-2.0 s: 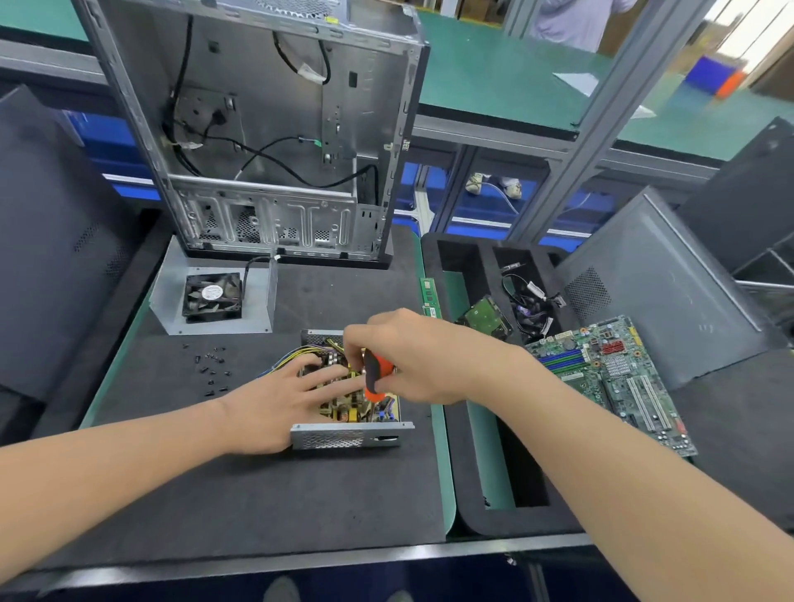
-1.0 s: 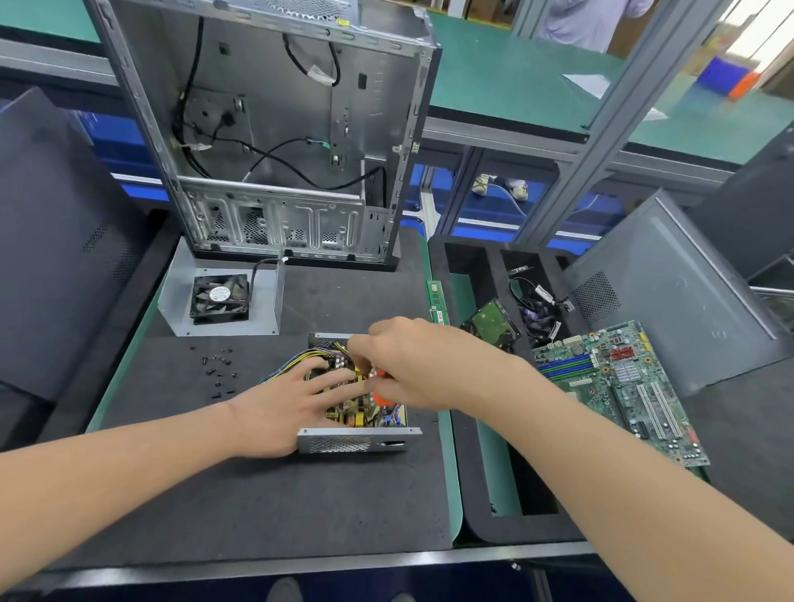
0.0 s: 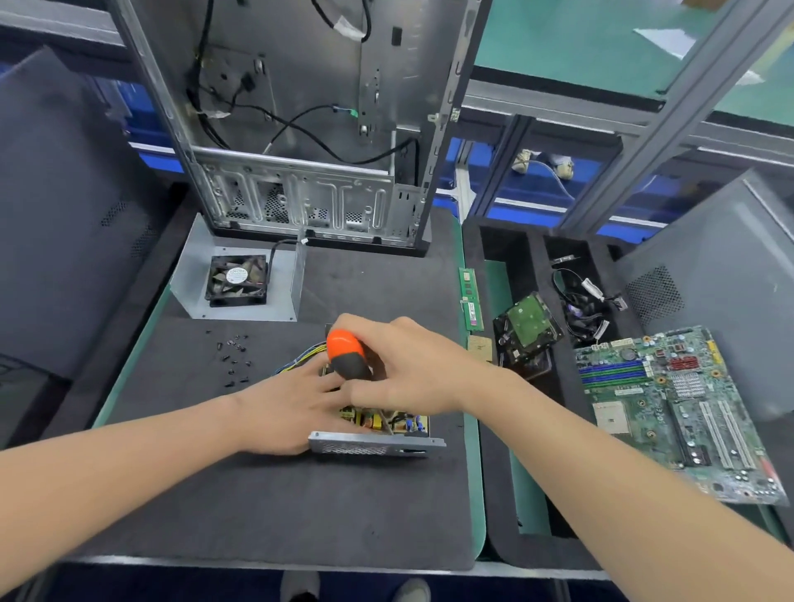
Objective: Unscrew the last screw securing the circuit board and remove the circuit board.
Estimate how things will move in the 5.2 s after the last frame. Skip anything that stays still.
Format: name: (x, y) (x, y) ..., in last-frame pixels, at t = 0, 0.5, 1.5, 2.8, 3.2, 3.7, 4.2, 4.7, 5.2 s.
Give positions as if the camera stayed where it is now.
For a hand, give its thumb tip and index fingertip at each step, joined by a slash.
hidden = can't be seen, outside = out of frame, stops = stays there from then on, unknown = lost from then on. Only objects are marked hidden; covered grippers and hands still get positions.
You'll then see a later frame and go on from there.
orange and black screwdriver: (351, 364) (368, 341) (372, 346) (378, 351) (381, 350) (382, 349) (387, 344) (390, 340) (377, 300)
left hand: (320, 412)/(378, 419) (320, 410)/(380, 420) (320, 411)/(381, 417) (307, 415)/(381, 418) (311, 413)/(383, 415) (314, 410)/(382, 415) (314, 415)/(390, 417) (314, 415)/(369, 418) (371, 417)/(374, 392)
right hand: (346, 384)/(346, 357) (362, 366)/(364, 336) (363, 371)/(364, 341) (370, 375)/(372, 345) (374, 374)/(375, 344) (374, 374)/(375, 344) (378, 369)/(379, 339) (381, 364)/(382, 333) (364, 323)/(371, 290)

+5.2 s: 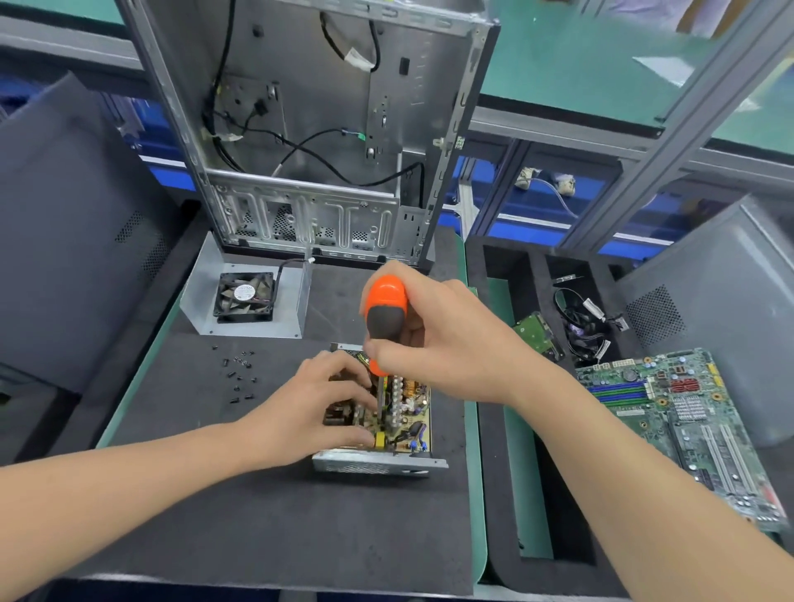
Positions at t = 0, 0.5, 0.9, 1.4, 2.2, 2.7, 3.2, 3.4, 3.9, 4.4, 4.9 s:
orange and black screwdriver: (383, 326) (347, 311) (269, 303) (252, 308) (347, 315) (450, 342) (433, 349) stops
power supply circuit board with wires: (391, 410) (391, 410) (391, 410) (391, 410) (391, 410) (391, 410) (391, 410) (390, 418) (379, 416) (381, 414) (412, 423)
left hand: (374, 437)/(378, 412) (362, 415)/(349, 413) (251, 393)/(233, 390) (243, 410)/(229, 400) (323, 288)/(344, 303) (406, 319)/(410, 327) (395, 364)/(408, 361) (381, 423)/(406, 395) (374, 458)/(398, 348) (358, 475)/(385, 338) (379, 389)/(396, 357)
right hand: (370, 347)/(377, 314) (336, 329)/(342, 296) (269, 332)/(272, 298) (255, 329)/(259, 300) (365, 336)/(370, 305) (452, 357)/(460, 340) (439, 366)/(445, 350) (449, 369)/(465, 379) (379, 391)/(404, 398) (405, 391)/(430, 402) (440, 404)/(461, 419)

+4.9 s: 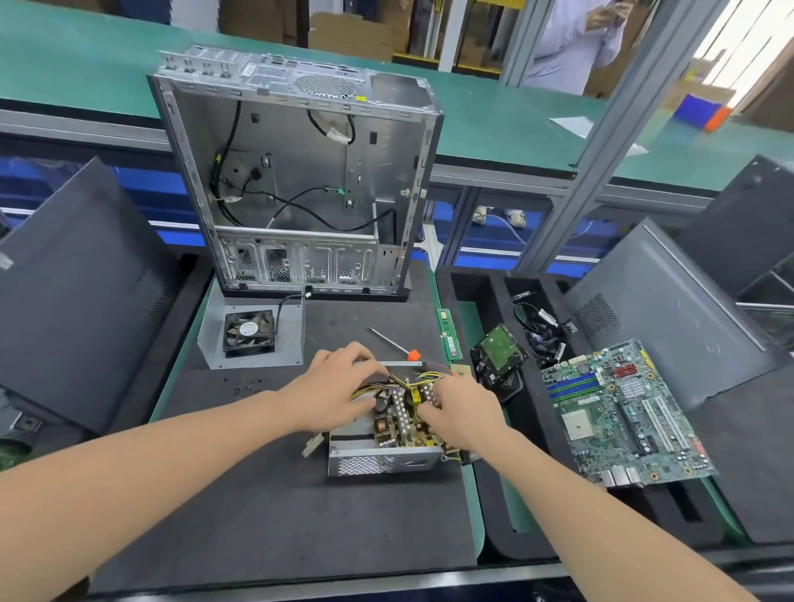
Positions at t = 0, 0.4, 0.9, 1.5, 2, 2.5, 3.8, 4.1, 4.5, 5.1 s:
orange and black screwdriver: (413, 355) (413, 355) (413, 355) (413, 355) (413, 355) (413, 355) (455, 357) (448, 351) (442, 340) (427, 355)
power supply circuit board with wires: (409, 416) (407, 416) (396, 426) (389, 378) (381, 318) (376, 315) (376, 327) (372, 327) (371, 329) (368, 334)
left hand: (377, 394)/(389, 367) (381, 387)/(382, 380) (334, 387)/(341, 386) (343, 347)/(343, 333) (381, 339)/(363, 265) (386, 316)/(360, 272) (387, 321)/(358, 278) (381, 319)/(351, 279) (379, 323)/(353, 280) (370, 335)/(352, 287)
right hand: (429, 402)/(449, 411) (429, 403)/(450, 415) (417, 408)/(443, 421) (403, 350)/(435, 356) (392, 290)/(416, 301) (404, 279)/(420, 305) (412, 350)/(430, 341) (410, 323)/(411, 337) (412, 326)/(415, 330) (400, 345)/(399, 344)

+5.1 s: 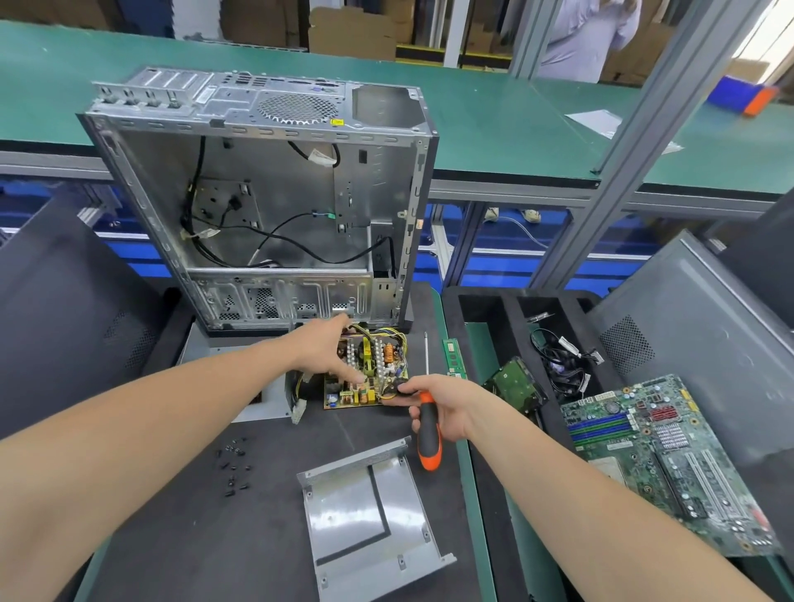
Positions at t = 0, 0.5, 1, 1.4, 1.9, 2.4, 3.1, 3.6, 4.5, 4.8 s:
orange and black screwdriver: (428, 416) (427, 423) (397, 397) (295, 460) (218, 564) (196, 577) (201, 582) (116, 600) outside outside
left hand: (364, 384)/(346, 323) (363, 377)/(349, 319) (343, 359)/(349, 357) (298, 448)/(298, 442) (210, 586)/(217, 570) (184, 597)/(177, 591) (179, 597)/(192, 575) outside/(113, 592) outside outside
right hand: (399, 394)/(399, 391) (398, 401)/(399, 402) (389, 372)/(388, 373) (305, 427)/(300, 430) (225, 555)/(220, 555) (202, 570)/(200, 570) (204, 585)/(205, 597) outside outside outside

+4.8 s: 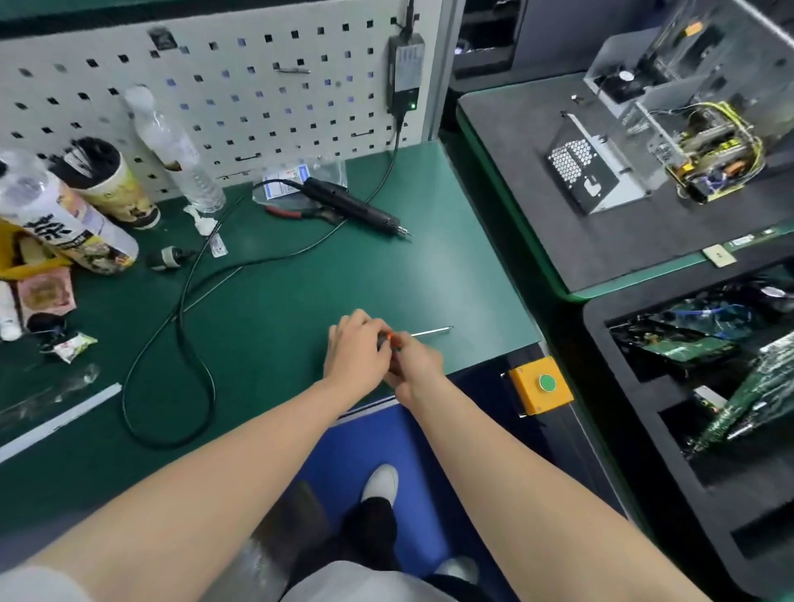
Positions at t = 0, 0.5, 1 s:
orange and black screwdriver: (392, 338) (394, 336) (362, 350)
left hand: (383, 337)/(389, 333) (386, 334)/(390, 328) (435, 345)/(446, 334)
right hand: (388, 341)/(386, 343) (389, 340)/(389, 344) (437, 346)/(440, 353)

